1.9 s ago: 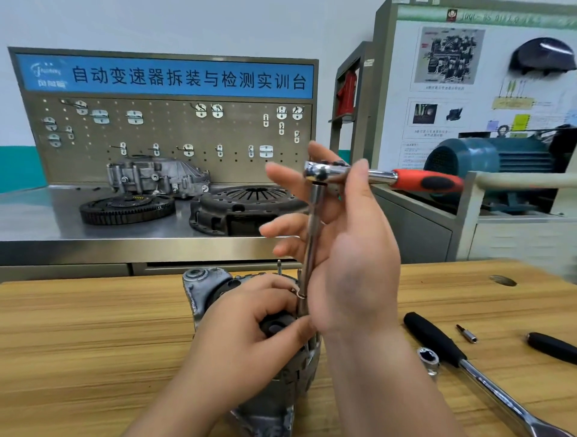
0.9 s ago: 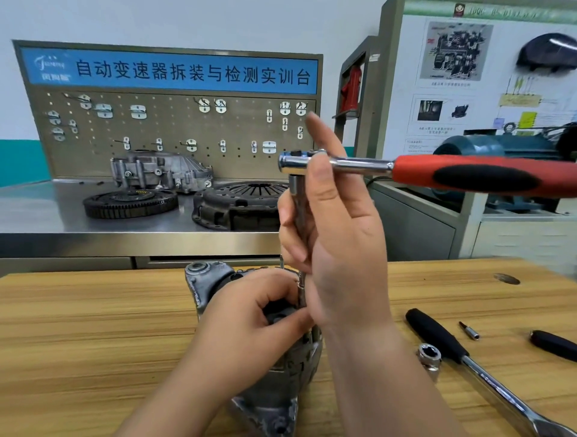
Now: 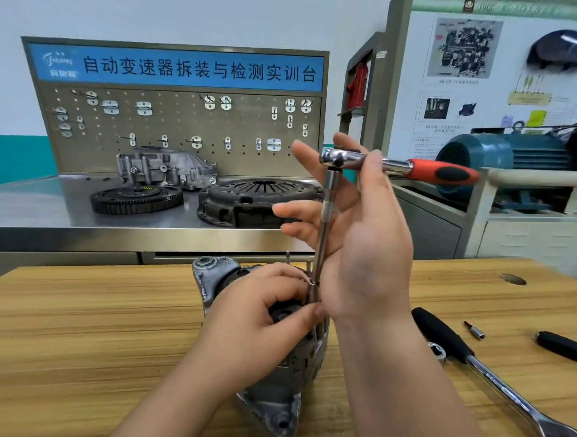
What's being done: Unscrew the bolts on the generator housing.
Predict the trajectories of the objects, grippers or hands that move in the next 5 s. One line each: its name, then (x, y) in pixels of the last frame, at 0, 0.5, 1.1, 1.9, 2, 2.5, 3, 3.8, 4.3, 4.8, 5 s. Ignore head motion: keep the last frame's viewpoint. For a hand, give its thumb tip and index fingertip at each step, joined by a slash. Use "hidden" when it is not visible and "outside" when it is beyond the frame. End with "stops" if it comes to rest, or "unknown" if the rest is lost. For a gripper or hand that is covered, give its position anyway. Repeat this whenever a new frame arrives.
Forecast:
red-handled ratchet wrench with extension and socket: (389, 166) (386, 165) (386, 163) (380, 160) (371, 167) (381, 163) (380, 161) (376, 162) (384, 161) (390, 164) (382, 162)
left hand: (328, 306)/(323, 306) (327, 303)/(320, 304) (326, 304)/(323, 301) (329, 305)/(319, 309) (328, 306)/(319, 306) (329, 305)/(315, 310) (325, 302)/(318, 307) (325, 303)/(310, 300) (327, 304)/(316, 309) (327, 303)/(325, 303) (327, 305)/(315, 305)
right hand: (363, 148)/(325, 132) (351, 150)/(315, 121) (358, 151)/(313, 132) (325, 151)/(314, 111) (314, 153)/(306, 114) (325, 151)/(314, 114) (352, 147)/(302, 139) (318, 156)/(312, 112) (355, 139)/(312, 126) (371, 153)/(310, 138) (327, 151)/(320, 111)

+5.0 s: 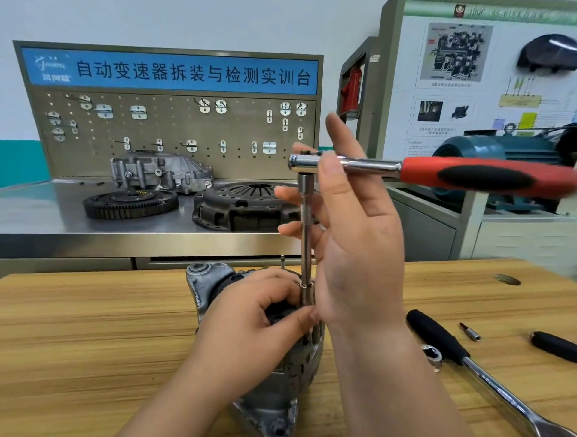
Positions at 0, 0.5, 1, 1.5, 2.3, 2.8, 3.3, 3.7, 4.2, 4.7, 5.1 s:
red-handled ratchet wrench with extension and socket: (374, 167) (374, 164) (384, 169) (380, 168) (372, 166) (373, 169) (369, 168) (374, 164) (364, 160) (371, 163) (375, 167)
right hand: (318, 156)/(311, 116) (331, 154)/(304, 128) (341, 157)/(306, 138) (348, 157)/(295, 143) (346, 160)/(292, 150) (321, 159)/(310, 116) (318, 158)/(307, 117) (324, 154)/(316, 112) (328, 151)/(300, 132) (339, 148)/(304, 135) (328, 153)/(308, 117)

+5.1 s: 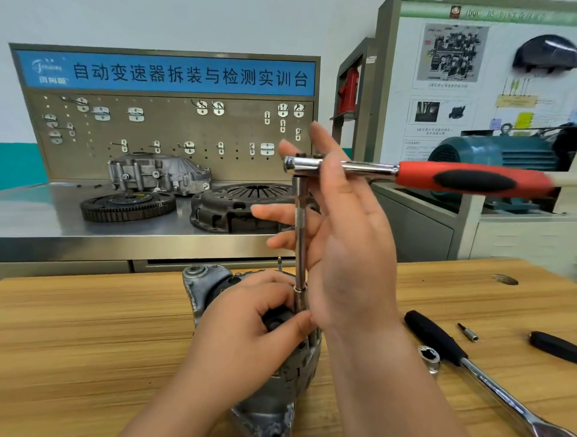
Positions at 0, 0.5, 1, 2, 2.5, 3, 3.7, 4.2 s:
right hand: (321, 156)/(302, 120) (305, 156)/(296, 115) (304, 162)/(298, 117) (326, 151)/(291, 128) (346, 151)/(287, 138) (335, 154)/(297, 144) (349, 152)/(305, 129) (350, 153)/(292, 137)

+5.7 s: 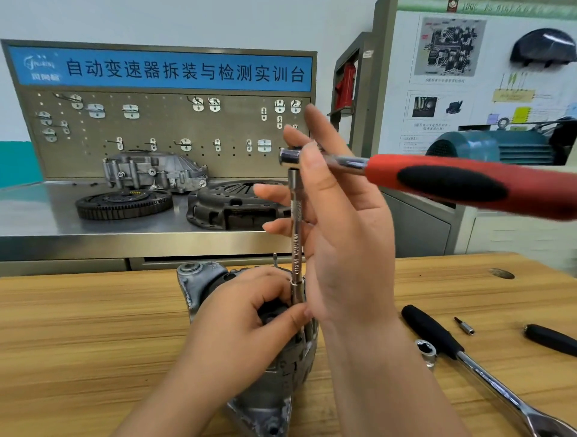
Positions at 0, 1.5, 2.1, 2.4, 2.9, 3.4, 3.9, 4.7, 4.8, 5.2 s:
red-handled ratchet wrench with extension and socket: (353, 164) (366, 160) (368, 161) (351, 165) (353, 165) (355, 163) (360, 156) (361, 167) (367, 163) (359, 166)
left hand: (314, 308)/(298, 302) (316, 305)/(310, 307) (315, 306)/(304, 315) (317, 310)/(301, 307) (315, 309)/(302, 305) (314, 307)/(304, 310) (312, 306)/(303, 310) (319, 308)/(303, 307) (315, 307)/(308, 307) (316, 311)/(303, 313)
right hand: (297, 154)/(290, 110) (334, 139)/(284, 129) (340, 145)/(290, 132) (298, 152)/(297, 106) (296, 154)/(292, 108) (295, 153)/(286, 113) (318, 142)/(290, 119) (308, 149)/(298, 107) (337, 139)/(292, 116) (302, 149)/(293, 109)

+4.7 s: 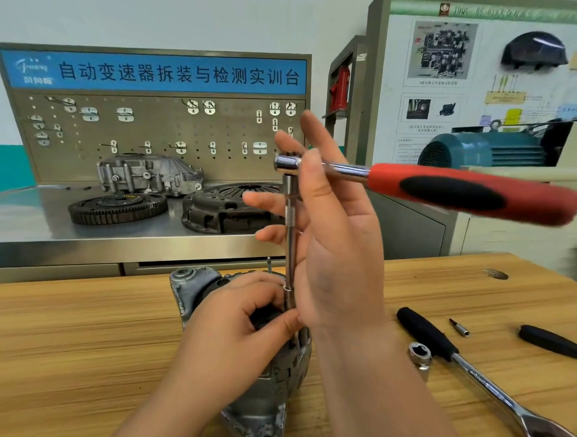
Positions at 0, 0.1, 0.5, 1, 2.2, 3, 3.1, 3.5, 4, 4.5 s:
red-handled ratchet wrench with extension and socket: (352, 172) (358, 169) (350, 171) (345, 165) (339, 168) (350, 166) (350, 164) (358, 168) (290, 114) (288, 105)
gray metal generator: (268, 367) (267, 367) (268, 368) (267, 368) (263, 368) (261, 369) (262, 370) (254, 376) (252, 373) (254, 370)
left hand: (312, 314)/(297, 312) (308, 313)/(301, 313) (309, 316)/(297, 318) (303, 318)/(291, 319) (304, 316)/(293, 313) (308, 312)/(301, 312) (313, 313)/(298, 317) (312, 305)/(293, 316) (282, 277)/(295, 290) (250, 258)/(272, 273)
right hand: (297, 155)/(287, 114) (327, 145)/(282, 122) (292, 155)/(281, 116) (282, 160)/(279, 118) (283, 160)/(277, 121) (319, 155)/(269, 141) (321, 151)/(270, 141) (318, 151)/(285, 129) (281, 136)/(242, 145) (274, 348)/(301, 344)

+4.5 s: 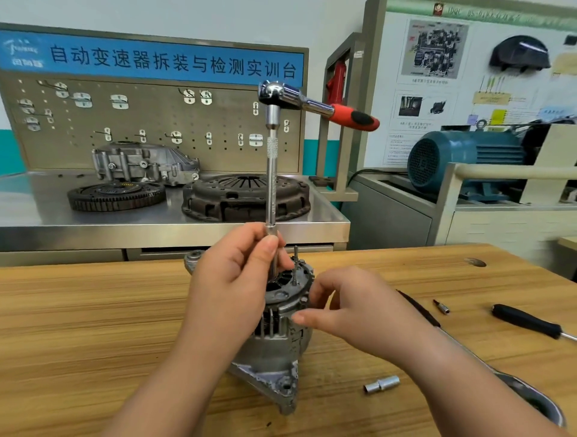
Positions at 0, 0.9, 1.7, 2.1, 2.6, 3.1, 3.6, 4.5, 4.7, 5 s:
red-handled ratchet wrench with extension and socket: (308, 105) (322, 96) (309, 49) (328, 92) (249, 144) (250, 162) (260, 161) (309, 162) (319, 167) (336, 169)
long dark bolt: hidden (357, 358) (348, 369) (348, 369) (348, 369) (348, 369) (348, 369) (348, 369) (348, 369) hidden
left hand: (271, 235)/(290, 248) (264, 229)/(296, 244) (257, 224)/(287, 231) (281, 240)/(305, 240) (281, 267)/(292, 259) (276, 283)/(282, 274) (271, 283)/(281, 277) (273, 291)/(292, 277) (276, 287)/(291, 279) (288, 289)/(297, 278)
right hand: (286, 315)/(308, 312) (342, 330)/(355, 342) (304, 260)/(285, 254) (292, 316)/(308, 294) (262, 336)/(292, 280) (254, 341)/(285, 274) (257, 339)/(284, 276) (321, 146)/(288, 132) (286, 159)/(279, 150) (306, 153)/(284, 162)

